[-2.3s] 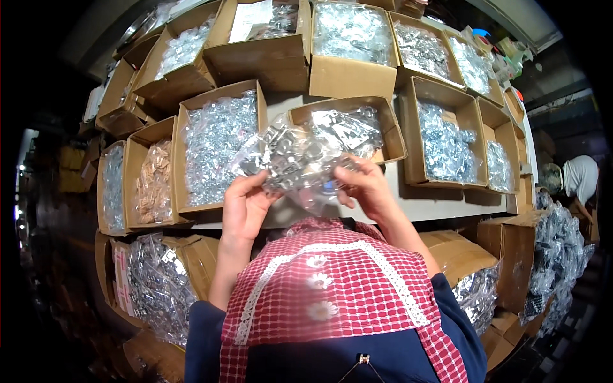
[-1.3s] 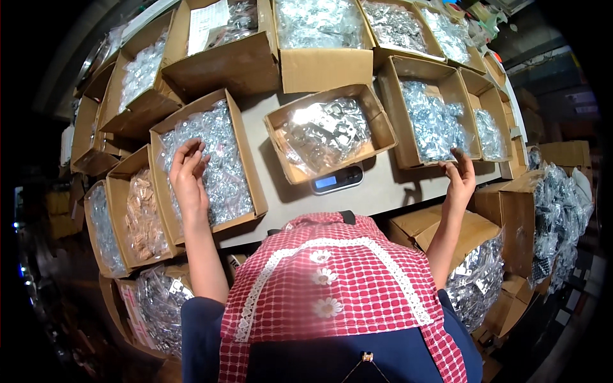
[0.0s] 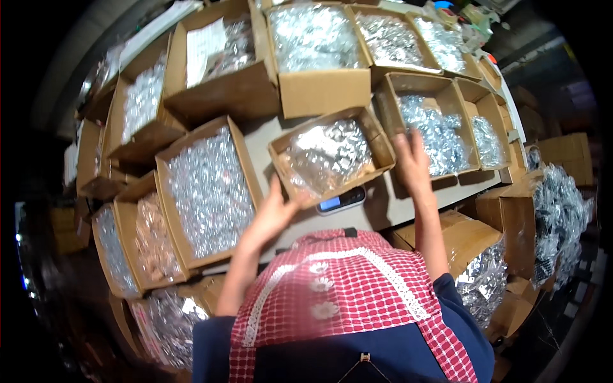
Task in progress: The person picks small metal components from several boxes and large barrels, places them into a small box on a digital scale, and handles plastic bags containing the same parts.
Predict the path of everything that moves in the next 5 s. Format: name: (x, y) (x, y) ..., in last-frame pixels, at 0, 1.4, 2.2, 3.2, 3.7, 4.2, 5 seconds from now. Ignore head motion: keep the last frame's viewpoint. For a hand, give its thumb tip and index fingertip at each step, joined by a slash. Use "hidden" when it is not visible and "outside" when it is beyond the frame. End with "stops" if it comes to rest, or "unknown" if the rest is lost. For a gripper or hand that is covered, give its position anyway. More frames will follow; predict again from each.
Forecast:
small cardboard tray with white sides: (330, 156) (530, 120) (539, 101) (339, 145) (331, 160) stops
large clear bag of metal brackets: (328, 155) (513, 121) (507, 113) stops
left hand: (307, 193)/(284, 172) (224, 191)/(213, 193) (228, 190)/(220, 191) (216, 199)/(203, 183) (91, 194)/(83, 189) (110, 137)/(109, 133) (163, 60)/(161, 54)
right hand: (401, 138)/(405, 130) (525, 127)/(543, 134) (533, 114)/(550, 111) (392, 119)/(382, 108) (439, 125)/(444, 112) (438, 148)/(442, 142) (434, 145)/(448, 135)

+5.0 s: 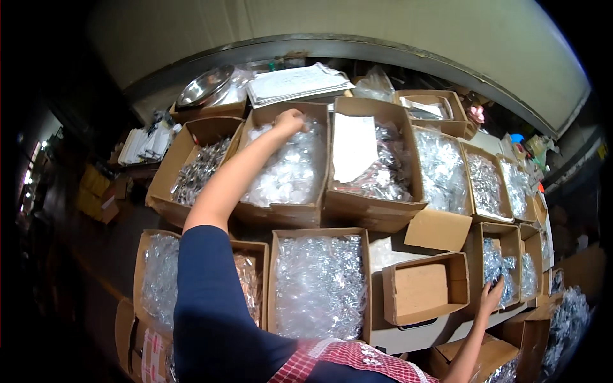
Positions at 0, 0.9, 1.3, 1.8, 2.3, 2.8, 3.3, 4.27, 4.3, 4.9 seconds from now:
bunch of small packets with a metal ring: (303, 125) (385, 161) (434, 216) (421, 299) stops
small packet of silver fittings: hidden hidden hidden hidden hidden hidden (467, 191) (518, 206) (516, 213) (449, 289)
left hand: (303, 126)/(301, 117) (394, 165)/(395, 163) (463, 222)/(452, 228) (465, 217)/(457, 205) (458, 157)/(458, 161) (471, 188)/(471, 183) (475, 183)/(471, 181) (520, 203)/(516, 205) (516, 211)/(513, 213) (453, 273)/(450, 270)
right hand: (491, 283)/(503, 276) (489, 287)/(492, 282) (488, 287)/(490, 281) (483, 289)/(488, 281) (479, 294)/(483, 282) (477, 297)/(481, 281) (474, 300)/(479, 284) (485, 299)/(483, 294) (488, 298)/(485, 295) (508, 259)/(511, 255)

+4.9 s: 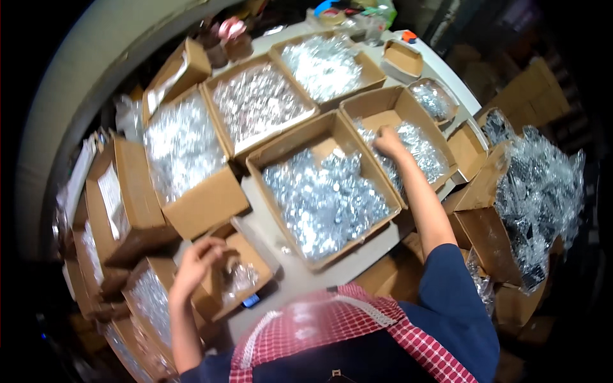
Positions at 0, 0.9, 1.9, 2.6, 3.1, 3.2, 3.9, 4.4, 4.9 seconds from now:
small clear packet of screws: (381, 153) (261, 255) hidden hidden hidden hidden hidden hidden hidden
packet of bluish metal parts: hidden (347, 172) (230, 263) stops
small packet of wooden dowels: hidden hidden hidden (146, 312) (136, 353) (140, 358) (165, 316) (196, 278) (196, 278)
small packet of gray screws: hidden hidden hidden hidden hidden (138, 367) (164, 297) hidden hidden
left hand: (221, 251)/(224, 246) (246, 247)/(249, 243) (157, 278)/(154, 277) (141, 303)/(137, 303) (123, 347)/(123, 350) (126, 352)/(127, 355) (139, 287)/(155, 299) (186, 353)/(185, 346) outside
right hand: (373, 143)/(378, 134) (330, 158)/(317, 138) (297, 195)/(298, 183) (342, 193)/(344, 179) (354, 183)/(359, 171) (350, 183)/(354, 170) (335, 205)/(333, 196) (318, 211)/(317, 199) (292, 279)/(283, 276)

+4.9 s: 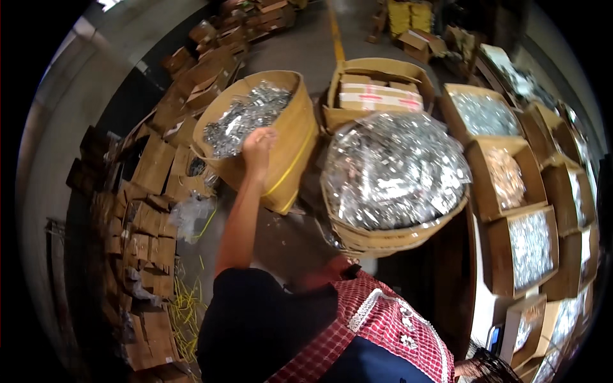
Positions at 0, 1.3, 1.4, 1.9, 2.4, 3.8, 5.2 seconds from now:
small cardboard tray with white sides: (522, 327) (522, 327) (522, 327) (522, 327) (522, 327) (522, 327) (533, 373)
large clear bag of metal brackets: hidden (206, 116) (219, 106) (457, 229) (500, 339) (522, 323) (531, 366)
left hand: (269, 136)/(272, 131) (207, 84)/(210, 88) (227, 74)/(229, 78) (471, 174)/(477, 185) (530, 311)/(533, 311) (518, 262)/(523, 261) (564, 326)/(565, 321)
right hand: (481, 358)/(486, 352) (438, 258)/(441, 254) (432, 243)/(440, 245) (439, 242)/(455, 216) (501, 367)/(506, 346) outside outside

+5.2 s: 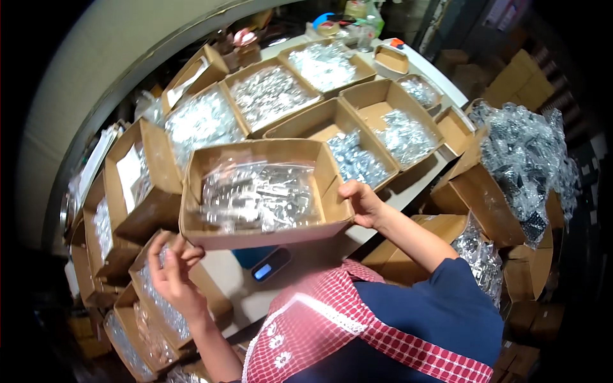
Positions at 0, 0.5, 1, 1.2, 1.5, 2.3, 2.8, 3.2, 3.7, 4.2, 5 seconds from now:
small cardboard tray with white sides: (263, 191) (407, 40) (407, 49) (401, 44) (388, 32) (280, 99) (248, 231) (248, 237) stops
large clear bag of metal brackets: (261, 196) (407, 43) (393, 54) (384, 53) (388, 56) stops
bunch of small hardware packets: hidden hidden hidden hidden hidden hidden hidden hidden hidden (99, 206) (145, 187)
left hand: (165, 251)/(166, 234) (170, 276)/(156, 275) (184, 307)/(180, 311) (185, 307)/(180, 310) (183, 303)/(181, 306) (182, 286)/(173, 283) (116, 320)/(108, 318) (87, 262)/(85, 260) (79, 249)/(83, 250) (103, 199)/(103, 201) (149, 188)/(146, 184)
right hand: (342, 191)/(314, 187) (424, 60)/(423, 67) (404, 68)/(427, 66) (401, 64)/(421, 58) (401, 53)/(410, 34) (353, 96)/(343, 99) (283, 201)/(286, 190) (358, 158)/(362, 154) (364, 178)/(367, 168) (362, 181)/(365, 171) (344, 190)/(346, 179)

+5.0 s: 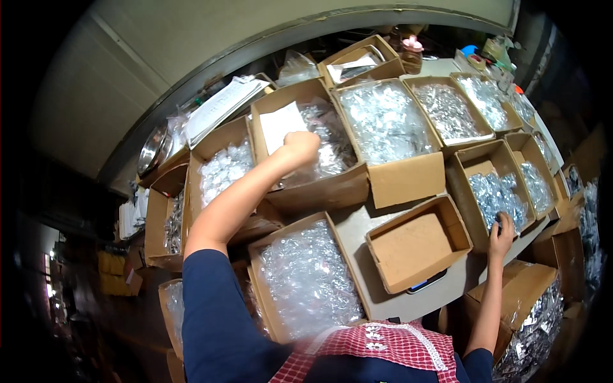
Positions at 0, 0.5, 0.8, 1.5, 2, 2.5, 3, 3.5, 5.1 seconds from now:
bunch of small hardware packets: (311, 155) (285, 153) (321, 178) (383, 257) stops
small clear packet of silver parts: hidden hidden hidden (405, 128) (455, 150) (473, 145) (472, 157) (494, 166) (431, 241)
small packet of silver fittings: hidden hidden hidden hidden (453, 122) (475, 108) hidden hidden hidden
small packet of shiny screws: hidden hidden hidden hidden hidden hidden (488, 124) (509, 127) hidden
left hand: (310, 158)/(305, 151) (304, 148)/(300, 149) (364, 155)/(365, 162) (408, 122)/(401, 125) (448, 138)/(447, 137) (465, 127)/(466, 135) (463, 141)/(462, 138) (483, 143)/(484, 151) (391, 248)/(391, 239)
right hand: (498, 224)/(501, 215) (495, 223)/(497, 214) (493, 225)/(493, 217) (516, 165)/(513, 156) (458, 123)/(455, 121) (475, 101)/(471, 100) (484, 121)/(486, 116) (513, 118)/(508, 121) (502, 171)/(505, 172)

